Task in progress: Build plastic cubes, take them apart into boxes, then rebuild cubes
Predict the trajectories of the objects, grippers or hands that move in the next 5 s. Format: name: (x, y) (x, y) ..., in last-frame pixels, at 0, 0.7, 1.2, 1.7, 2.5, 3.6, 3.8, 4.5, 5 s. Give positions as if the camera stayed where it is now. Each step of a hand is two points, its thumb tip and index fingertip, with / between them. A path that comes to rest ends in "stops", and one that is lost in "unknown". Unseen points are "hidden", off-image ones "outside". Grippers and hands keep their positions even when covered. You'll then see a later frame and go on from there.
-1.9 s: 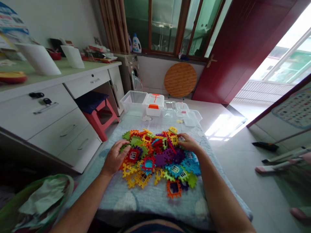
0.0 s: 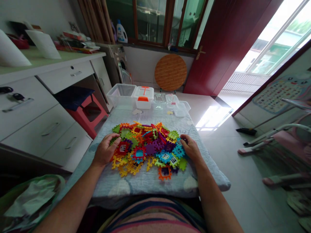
orange square frame piece: (165, 172) (165, 172) (165, 172) (165, 169) (167, 147) (137, 143) stops
green square four-hole piece: hidden hidden hidden hidden hidden (180, 161) (175, 157) (168, 156) (173, 151)
right hand: (181, 140)/(179, 137) (181, 140)/(181, 137) (164, 186)/(164, 156) (161, 170)/(162, 159) (170, 142)/(168, 141) (172, 170)/(177, 145) (168, 167)/(172, 147) (170, 161)/(170, 146) (177, 154)/(176, 144)

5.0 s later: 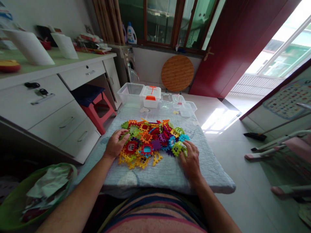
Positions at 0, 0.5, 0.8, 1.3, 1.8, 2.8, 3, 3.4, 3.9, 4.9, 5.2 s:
left hand: (129, 134)/(128, 132) (129, 127)/(129, 124) (137, 126)/(136, 125) (135, 131)/(132, 127) (151, 125)/(150, 124) (126, 167)/(131, 137) (129, 173)/(133, 141) (129, 164)/(130, 139) (127, 125)/(126, 123) (127, 126)/(128, 125) (129, 127)/(129, 127)
right hand: (182, 152)/(181, 143) (177, 154)/(176, 146) (177, 154)/(176, 146) (177, 153)/(173, 145) (168, 123)/(168, 120) (160, 135)/(161, 132) (164, 129)/(164, 131) (180, 126)/(178, 126) (181, 135)/(177, 129) (180, 136)/(180, 127) (174, 129)/(173, 123)

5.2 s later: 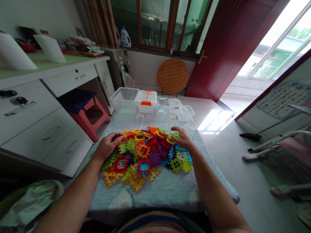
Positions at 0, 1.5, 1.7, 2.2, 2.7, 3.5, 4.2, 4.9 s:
small green gear piece: (175, 135) (178, 137) (189, 134) (189, 136) (188, 136) (190, 132) stops
right hand: (172, 137)/(170, 130) (179, 141)/(178, 132) (188, 139)/(188, 129) (189, 140)/(189, 130) (187, 138)/(191, 128) (188, 135)/(192, 127) (189, 134)/(195, 129) (188, 132)/(195, 128)

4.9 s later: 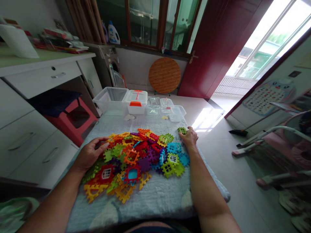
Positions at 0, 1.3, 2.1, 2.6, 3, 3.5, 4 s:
small green gear piece: (168, 138) (168, 138) (169, 137) (173, 133) (171, 138) stops
right hand: (180, 133)/(188, 128) (175, 132)/(173, 134) (169, 138)/(170, 134) (175, 133)/(173, 131) (175, 139)/(171, 136) (173, 135)/(171, 135) (171, 137)/(171, 137)

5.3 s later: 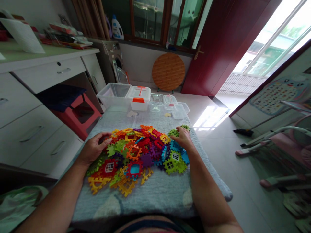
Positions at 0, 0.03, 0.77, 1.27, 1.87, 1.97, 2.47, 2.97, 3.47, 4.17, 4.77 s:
small green gear piece: (173, 133) (174, 133) (173, 134) (174, 134) (185, 127) stops
right hand: (172, 136)/(175, 129) (172, 137)/(175, 129) (173, 138)/(176, 133) (174, 138)/(177, 135) (185, 129)/(190, 128) (184, 130)/(190, 128) (182, 131)/(191, 130) (182, 130)/(190, 129) (184, 128)/(190, 127) (183, 131)/(190, 130) (184, 132)/(190, 130)

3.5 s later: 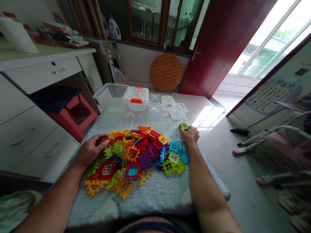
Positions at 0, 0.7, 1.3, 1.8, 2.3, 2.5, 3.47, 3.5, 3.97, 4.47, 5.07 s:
right hand: (182, 128)/(188, 128) (181, 131)/(189, 130) (183, 132)/(189, 130) (183, 130)/(189, 129) (183, 130)/(188, 131) (184, 131)/(188, 131) (182, 131)/(187, 127) (182, 131)/(187, 127) (179, 128)/(188, 125) (186, 135)/(179, 122) (185, 132)/(177, 125)

